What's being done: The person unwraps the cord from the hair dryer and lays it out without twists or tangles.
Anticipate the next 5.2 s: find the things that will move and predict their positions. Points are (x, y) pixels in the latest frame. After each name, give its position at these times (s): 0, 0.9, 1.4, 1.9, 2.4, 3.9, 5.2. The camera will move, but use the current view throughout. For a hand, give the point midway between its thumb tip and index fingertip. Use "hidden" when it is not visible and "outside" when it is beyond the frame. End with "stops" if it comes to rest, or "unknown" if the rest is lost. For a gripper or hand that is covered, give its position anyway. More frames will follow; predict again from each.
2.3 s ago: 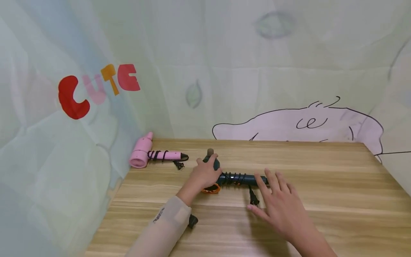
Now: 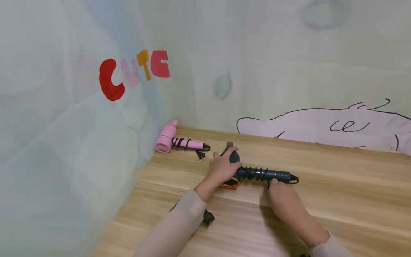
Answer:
dark teal hair dryer with cord: (244, 173) (242, 166) (245, 170) (246, 174) (244, 177) (241, 160) (242, 169)
left hand: (230, 153) (229, 148) (231, 150) (233, 153) (232, 156) (224, 141) (228, 148)
right hand: (263, 187) (266, 179) (270, 173) (278, 172) (281, 166) (282, 195) (285, 164)

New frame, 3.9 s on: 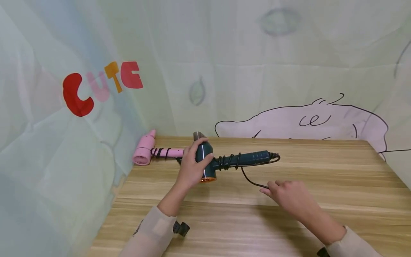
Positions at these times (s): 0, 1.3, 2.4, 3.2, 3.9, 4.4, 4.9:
dark teal hair dryer with cord: (220, 163) (223, 172) (219, 173) stops
left hand: (203, 145) (208, 152) (204, 153) (201, 151) stops
right hand: (261, 192) (262, 162) (262, 167) (267, 194) (265, 188) (266, 181) (270, 170)

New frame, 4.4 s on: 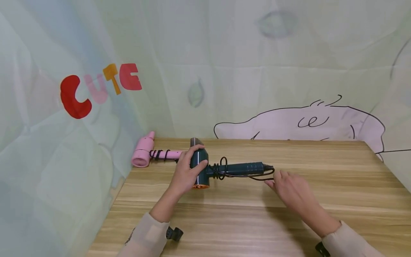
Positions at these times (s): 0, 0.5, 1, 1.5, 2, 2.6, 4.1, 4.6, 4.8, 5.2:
right hand: (266, 183) (269, 171) (268, 158) (268, 159) (273, 167) (277, 193) (275, 197) (275, 183) (275, 179) (278, 170)

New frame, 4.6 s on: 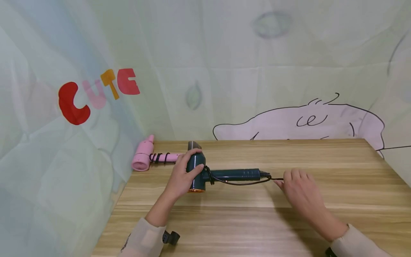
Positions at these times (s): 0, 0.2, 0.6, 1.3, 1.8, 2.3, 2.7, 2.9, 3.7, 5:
dark teal hair dryer with cord: (213, 175) (213, 175) (213, 178) (212, 180) (212, 180) (211, 179) (210, 178) (209, 177) (206, 171) (205, 169)
left hand: (195, 156) (195, 157) (196, 158) (195, 161) (196, 161) (194, 161) (193, 160) (192, 159) (188, 155) (187, 154)
right hand: (275, 183) (275, 179) (277, 170) (276, 155) (279, 148) (284, 145) (292, 150) (296, 158) (302, 200) (284, 197)

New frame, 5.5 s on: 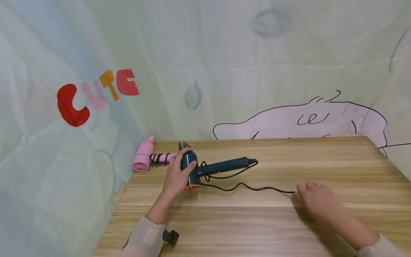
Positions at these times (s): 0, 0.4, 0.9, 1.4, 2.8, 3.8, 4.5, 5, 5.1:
dark teal hair dryer with cord: (205, 170) (205, 171) (205, 170) (206, 170) (213, 174) (211, 175) (210, 178) stops
left hand: (187, 154) (186, 154) (186, 155) (187, 155) (194, 157) (192, 158) (192, 160) stops
right hand: (290, 192) (298, 188) (303, 191) (304, 190) (238, 189) (239, 183) (249, 166) (254, 159) (255, 158)

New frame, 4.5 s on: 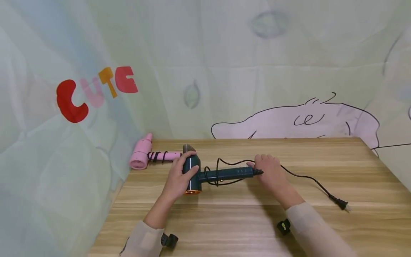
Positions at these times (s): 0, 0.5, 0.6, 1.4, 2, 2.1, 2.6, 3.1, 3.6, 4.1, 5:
dark teal hair dryer with cord: (207, 176) (207, 178) (207, 178) (207, 173) (205, 170) (205, 170) (204, 168) (203, 169) (205, 170) (207, 175) (207, 180)
left hand: (190, 158) (190, 160) (190, 160) (189, 156) (186, 153) (186, 153) (185, 152) (184, 152) (186, 153) (189, 157) (190, 161)
right hand: (246, 165) (251, 158) (252, 157) (254, 166) (254, 178) (254, 179) (252, 181) (254, 182) (256, 176) (255, 163) (255, 151)

